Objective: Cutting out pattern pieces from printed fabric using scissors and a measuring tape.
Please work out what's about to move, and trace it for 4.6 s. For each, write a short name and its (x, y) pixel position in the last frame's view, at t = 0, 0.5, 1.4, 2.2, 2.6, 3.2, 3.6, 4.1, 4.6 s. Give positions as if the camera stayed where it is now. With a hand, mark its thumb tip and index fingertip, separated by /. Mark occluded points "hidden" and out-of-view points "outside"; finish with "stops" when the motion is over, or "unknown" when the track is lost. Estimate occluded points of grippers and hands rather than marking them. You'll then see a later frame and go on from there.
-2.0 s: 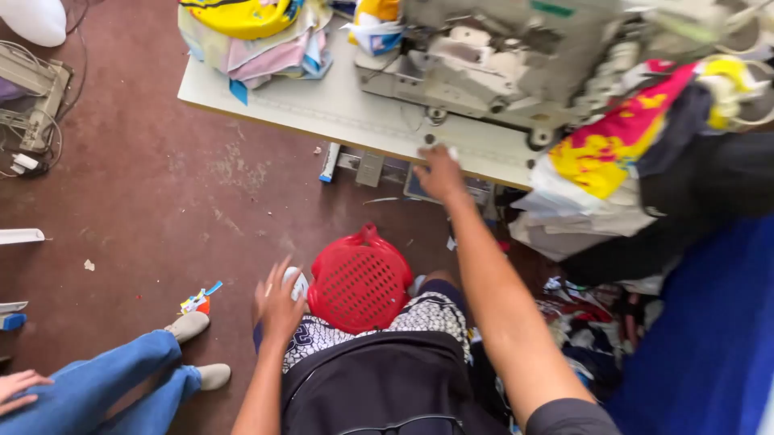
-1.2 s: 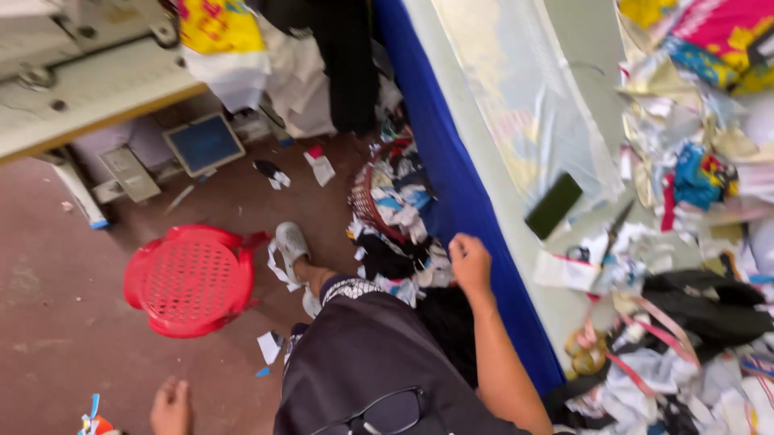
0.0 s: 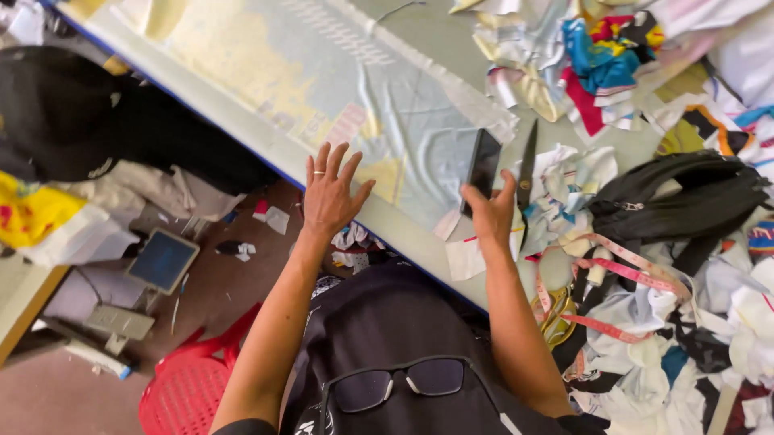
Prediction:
pale blue and yellow printed fabric panel: (327, 91) (327, 91) (320, 96) (297, 80) (297, 73) (297, 73) (304, 87) (307, 94) (309, 86)
black smartphone: (483, 169) (570, 134) stops
blue pen: hidden hidden (475, 182) (445, 101) (509, 146) (530, 165) (544, 178) stops
left hand: (372, 182)/(360, 154) (379, 190)/(365, 159) (208, 75)/(194, 72) (192, 6)/outside (248, 28)/outside (383, 182)/(384, 148) (412, 218)/(409, 218) (360, 191)/(357, 191) (368, 189)/(362, 189)
right hand: (467, 187)/(506, 172) (542, 149)/(582, 137) (473, 191)/(485, 197) (438, 119)/(456, 107) (506, 170)/(517, 158) (521, 186)/(535, 174) (466, 197)/(473, 194) (435, 243)/(441, 233) (440, 235)/(443, 236)

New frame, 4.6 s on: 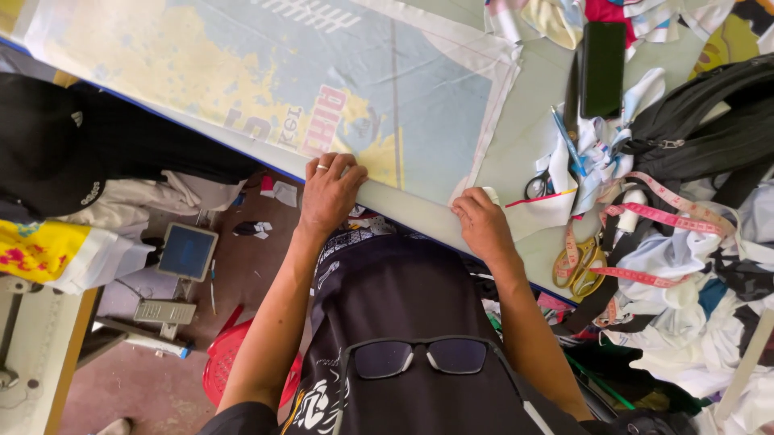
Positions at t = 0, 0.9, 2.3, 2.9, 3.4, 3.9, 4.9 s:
pale blue and yellow printed fabric panel: (278, 73) (277, 31) stops
cream and pink fabric scraps: (544, 17) outside outside stops
teal, red and yellow fabric scrap: (617, 10) (617, 10) (617, 10) (617, 10) (617, 10) (617, 10) outside
left hand: (368, 175)/(362, 175) (295, 259)/(296, 252) (373, 347)/(374, 343) (362, 340)/(363, 336) (323, 301)/(312, 297) (331, 99)/(312, 61) (330, 93)/(314, 50)
right hand: (454, 208)/(457, 209) outside outside outside (407, 120)/(410, 82) (409, 122)/(421, 85) outside

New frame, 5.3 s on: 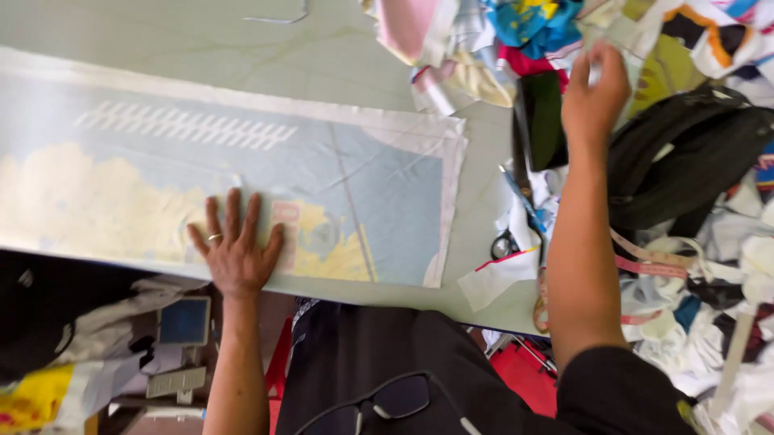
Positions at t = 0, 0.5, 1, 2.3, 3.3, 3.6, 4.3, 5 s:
large black tailor's scissors: (520, 181) (520, 181) (520, 181) (510, 247) (303, 361) (301, 363) (372, 359) (449, 339)
left hand: (283, 226)/(254, 192) (276, 226)/(254, 195) (284, 229)/(259, 194) (292, 231)/(267, 189) (369, 201)/(385, 167) (369, 197)/(387, 162) (88, 202)/(82, 200) (349, 277)/(347, 273)
right hand: (586, 59)/(591, 53) (514, 220)/(516, 212) (583, 270)/(585, 268) (512, 292)/(508, 283) (268, 384)/(271, 396) (267, 393)/(267, 394) (364, 365)/(356, 372) (436, 356)/(456, 346)

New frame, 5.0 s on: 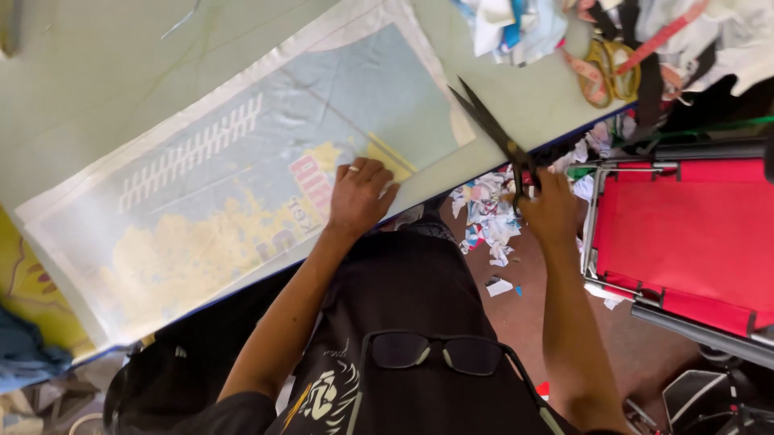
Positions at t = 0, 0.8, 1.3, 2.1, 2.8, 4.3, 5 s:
large black tailor's scissors: (508, 147) (512, 67) stops
blue pen: hidden hidden outside (487, 107) (470, 96) (480, 177) (464, 167)
pink measuring tape: (647, 48) (647, 48) outside outside (614, 21) (608, 64) (606, 70)
left hand: (395, 183)/(390, 179) (398, 181)/(391, 173) (401, 179)/(391, 166) (410, 113)/(400, 98) (396, 149)/(398, 144) (407, 153)/(397, 138) (397, 159)/(397, 140)
right hand: (522, 198)/(535, 176) outside outside (478, 115)/(468, 110) (469, 106)/(464, 101) (476, 186)/(467, 175) (471, 183)/(468, 141)

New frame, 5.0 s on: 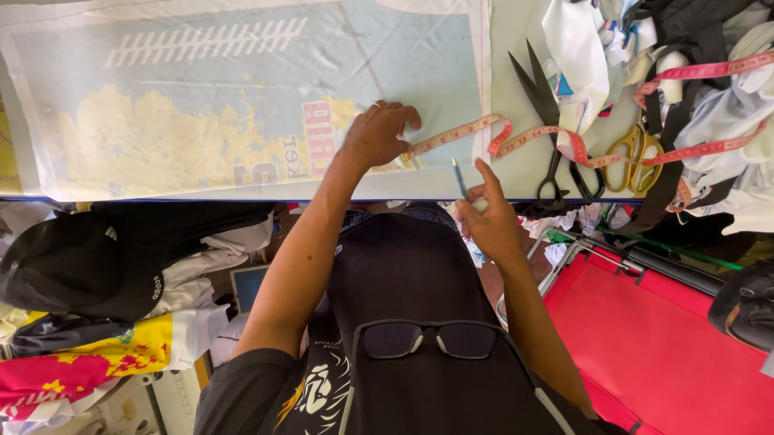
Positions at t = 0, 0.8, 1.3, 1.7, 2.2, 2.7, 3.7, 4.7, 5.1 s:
large black tailor's scissors: (550, 121) (550, 121) (550, 121) (550, 121) (550, 121) (564, 121) (365, 212) (370, 190) (368, 170)
blue pen: (463, 184) (425, 198) (434, 198) (612, 107) hidden hidden hidden hidden hidden
pink measuring tape: (629, 157) (625, 155) (626, 156) (668, 150) (682, 147) (721, 67) hidden hidden hidden
left hand: (406, 147)/(414, 129) (403, 145)/(413, 128) (406, 145)/(413, 128) (473, 140)/(479, 118) (533, 89)/(521, 95) outside (413, 73)/(424, 45) stops
right hand: (463, 202)/(480, 162) (410, 184)/(407, 178) (419, 190)/(414, 184) (617, 95)/(618, 68) (577, 180)/(582, 174) (551, 197)/(553, 193) (328, 241)/(337, 253) (333, 209)/(339, 237) (334, 176)/(327, 204)

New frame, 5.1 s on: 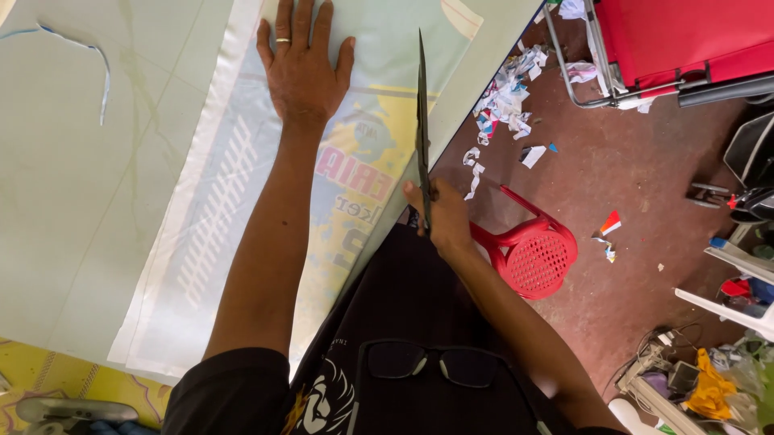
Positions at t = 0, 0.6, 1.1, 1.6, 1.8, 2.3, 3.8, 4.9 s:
large black tailor's scissors: (423, 145) (402, 113) (398, 102) (406, 88) (451, 92) (550, 31) outside outside
left hand: (348, 35)/(325, 3) (344, 38)/(320, 4) (343, 37)/(319, 5) (345, 37)/(320, 1) (346, 36)/outside (386, 36)/(374, 26) (442, 6)/outside outside
right hand: (402, 181)/(421, 203) (372, 137)/(386, 171) (375, 115)/(378, 151) (387, 101)/(390, 136) (444, 140)/(443, 165) (582, 78)/(593, 75) (508, 20)/(537, 13) outside

